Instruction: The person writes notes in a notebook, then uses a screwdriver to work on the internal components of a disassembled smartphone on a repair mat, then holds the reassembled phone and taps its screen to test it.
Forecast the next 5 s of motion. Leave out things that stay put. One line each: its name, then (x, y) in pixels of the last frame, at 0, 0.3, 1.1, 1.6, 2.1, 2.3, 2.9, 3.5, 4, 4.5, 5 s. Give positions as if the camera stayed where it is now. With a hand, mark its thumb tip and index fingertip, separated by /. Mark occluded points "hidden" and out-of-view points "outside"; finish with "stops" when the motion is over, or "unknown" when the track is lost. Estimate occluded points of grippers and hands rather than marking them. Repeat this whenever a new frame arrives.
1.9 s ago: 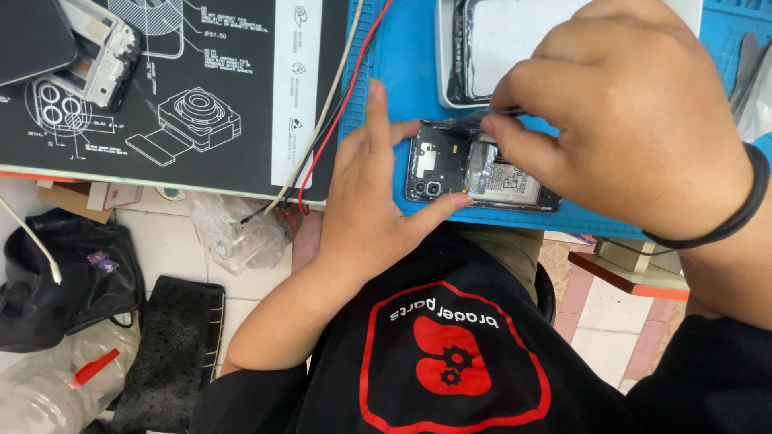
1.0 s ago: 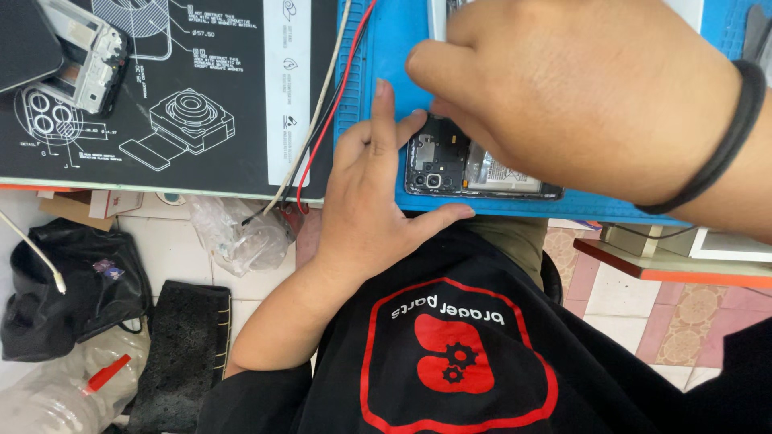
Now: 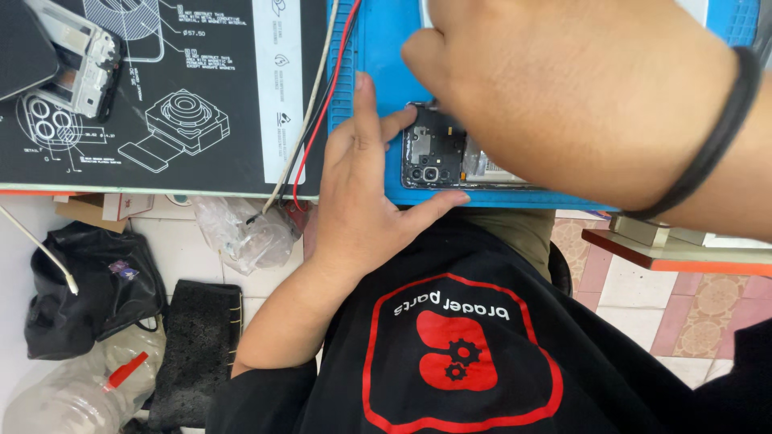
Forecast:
smartphone with open back: (464, 152) (469, 154) (492, 145) (492, 145) (490, 140) (488, 139) (488, 140) (491, 142) (518, 156) (518, 160) (573, 219)
silver precision screwdriver: hidden hidden (592, 186) (626, 208) (757, 79) (701, 42) outside (717, 71) (726, 68) stops
left hand: (461, 201)/(354, 77) (459, 197)/(351, 74) (486, 225)/(483, 196) (473, 214)/(462, 184) (448, 180)/(420, 126) (451, 184)/(423, 125) (445, 178)/(420, 124) (463, 181)/(447, 134) (513, 207)/(563, 91) (512, 211)/(567, 98) (568, 288)/(668, 150)
right hand: (468, 90)/(477, 63) (458, 93)/(492, 58) (597, 211)/(615, 175) (661, 224)/(670, 189) outside (746, 57)/(741, 26) outside (726, 119)/(733, 100) outside (659, 263)/(675, 236) (546, 233)/(543, 218)

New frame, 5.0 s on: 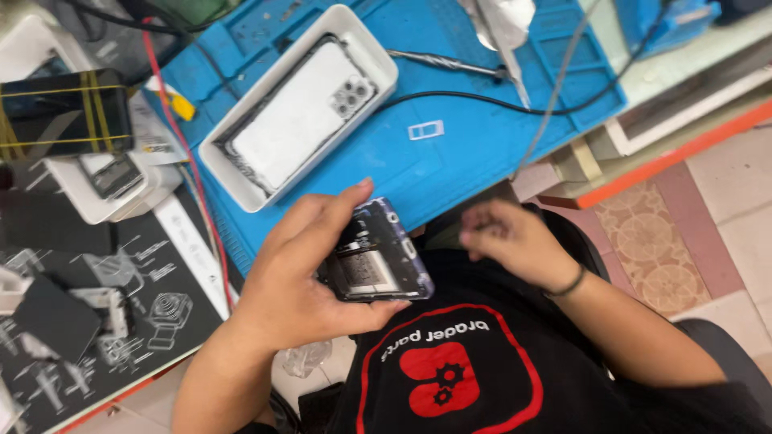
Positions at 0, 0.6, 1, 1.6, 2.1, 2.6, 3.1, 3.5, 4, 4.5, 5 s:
smartphone with open back: (364, 256) (384, 252) (377, 241) (391, 238) (402, 231) (395, 182) (402, 171) (400, 174) (398, 179) (409, 187) (416, 205)
gray charging cable: (554, 99) (595, 41) (549, 61) (600, 92) (622, 63) (523, 74) (567, 53) (606, 46) (658, 33) (664, 14) outside
left hand: (392, 306)/(362, 188) (370, 248)/(381, 192) (389, 261)/(377, 170) (415, 287)/(391, 161) (397, 242)/(399, 168) (376, 178)/(399, 149) (410, 175)/(428, 149) (390, 175)/(413, 150) (387, 182)/(401, 149) (404, 204)/(408, 146) (429, 248)/(423, 164)
right hand: (469, 232)/(468, 219) (493, 194)/(493, 188) (464, 241)/(453, 230) (490, 217)/(488, 192) (465, 224)/(462, 207) (458, 212)/(455, 204) (499, 204)/(497, 200) (509, 214)/(503, 207) (507, 226)/(513, 210) (498, 223)/(512, 201) (474, 237)/(447, 222)

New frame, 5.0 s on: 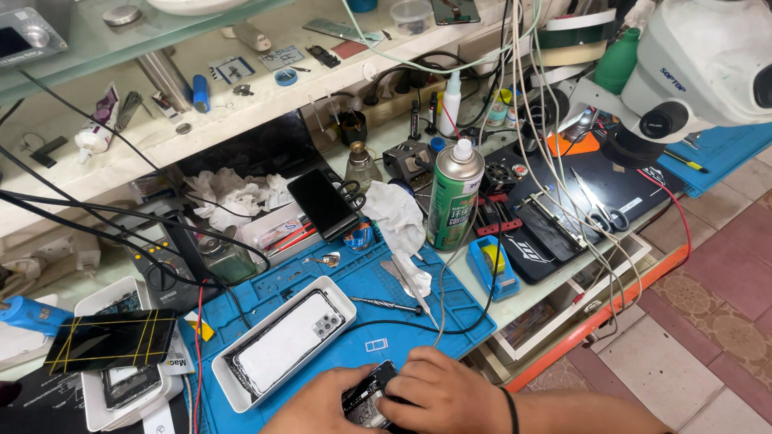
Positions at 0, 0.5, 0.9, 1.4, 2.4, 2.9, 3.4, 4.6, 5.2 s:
smartphone with open back: (368, 400) (391, 414) (374, 299) (387, 296) (385, 297) (373, 299) (354, 301) (375, 314) (393, 306)
gray charging cable: (442, 295) (450, 281) (453, 277) (458, 262) (447, 267) (447, 269) (443, 292) (457, 283) (465, 273)
left hand: outside/(374, 370) (324, 355)/(356, 339) (286, 304)/(379, 271) (322, 289)/(405, 267) (319, 293)/(399, 280) (306, 297)/(391, 282) (289, 304)/(378, 284) (305, 305)/(399, 287) (321, 294)/(410, 275)
right hand: (402, 415)/(383, 403) (420, 412)/(406, 395) (419, 338)/(407, 328) (431, 344)/(418, 326) (419, 366)/(417, 321) (418, 380)/(411, 336) (411, 380)/(411, 372) (414, 381)/(418, 374) (426, 378)/(428, 373)

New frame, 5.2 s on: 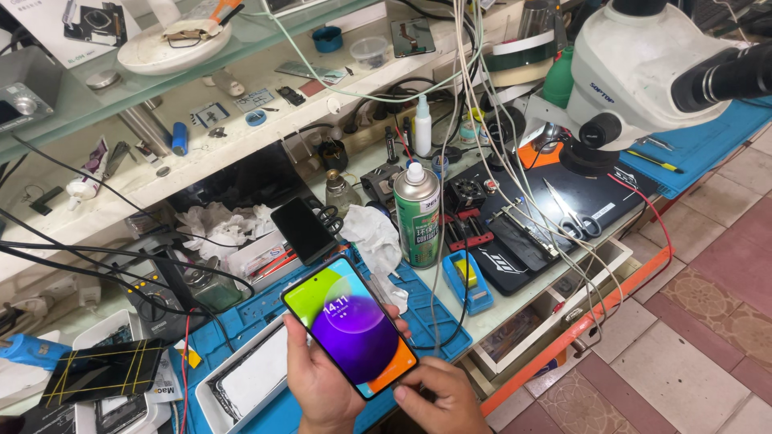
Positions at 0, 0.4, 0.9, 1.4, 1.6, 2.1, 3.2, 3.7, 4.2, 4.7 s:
smartphone with open back: (350, 327) (308, 311) (300, 293) (325, 310) (327, 318) (342, 320) (349, 317) (348, 322) (343, 318) (332, 316)
gray charging cable: (434, 289) (443, 285) (423, 297) (436, 288) (437, 276) (442, 286) (422, 282) (429, 286) (433, 284) (427, 304)
left hand: (281, 318)/(365, 296) (234, 316)/(331, 284) (229, 317)/(325, 278) (251, 326)/(346, 287) (254, 325)/(349, 289) (271, 320)/(360, 286) (280, 314)/(353, 278) (280, 313)/(364, 291) (279, 311)/(369, 295) (271, 317)/(354, 292)
right hand: (398, 396)/(401, 391) (440, 372)/(442, 352) (406, 369)/(393, 356) (406, 379)/(415, 333) (403, 382)/(402, 340) (403, 389)/(409, 385) (408, 359)/(414, 321) (406, 362)/(412, 326) (408, 370)/(409, 337) (406, 387)/(406, 377)

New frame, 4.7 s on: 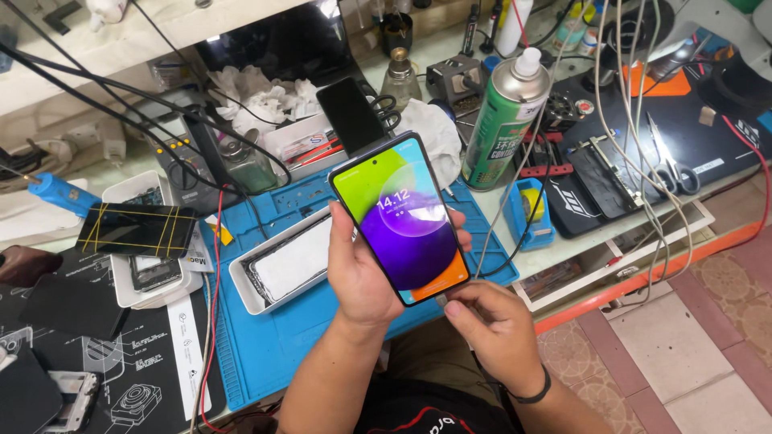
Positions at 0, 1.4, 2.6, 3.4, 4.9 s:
smartphone with open back: (401, 219) (381, 214) (387, 229) (419, 244) (412, 240)
gray charging cable: (492, 229) (509, 219) (505, 226) (523, 232) (518, 234)
left hand: (330, 206)/(431, 198) (302, 201)/(410, 184) (309, 219)/(415, 199) (341, 220)/(452, 222) (336, 225)/(445, 218)
right hand: (452, 307)/(452, 298) (432, 309)/(431, 305) (423, 309)/(421, 300) (441, 327)/(431, 296) (449, 316)/(443, 305)

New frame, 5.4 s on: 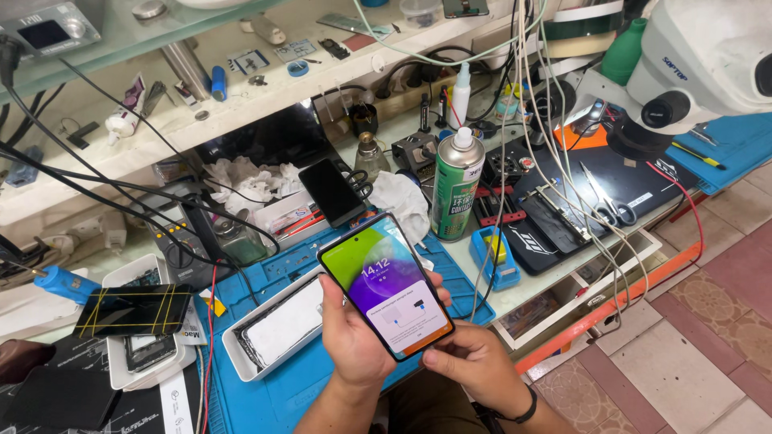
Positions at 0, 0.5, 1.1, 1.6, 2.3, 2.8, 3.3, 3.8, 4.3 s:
smartphone with open back: (386, 287) (384, 282) (390, 276) (362, 272) (342, 281) (343, 264) (355, 255) (362, 249) (363, 265)
gray charging cable: (479, 275) (476, 274) (464, 270) (470, 291) (511, 264) stops
light gray charging cable: hidden hidden hidden hidden (616, 276) (605, 328) (560, 305) (536, 294) (539, 312)
left hand: (318, 280)/(407, 259) (316, 274)/(409, 254) (326, 279)/(407, 265) (297, 283)/(390, 270) (280, 294)/(349, 262) (276, 282)/(359, 258) (288, 261)/(368, 232) (291, 259)/(364, 219) (293, 276)/(374, 228)
right hand: (430, 358)/(425, 351) (433, 357)/(426, 346) (431, 337)/(439, 324) (417, 360)/(421, 358) (596, 318)/(609, 315) (600, 371)/(593, 373) (493, 362)/(486, 350) (443, 312)/(450, 298) (432, 331)/(442, 316)

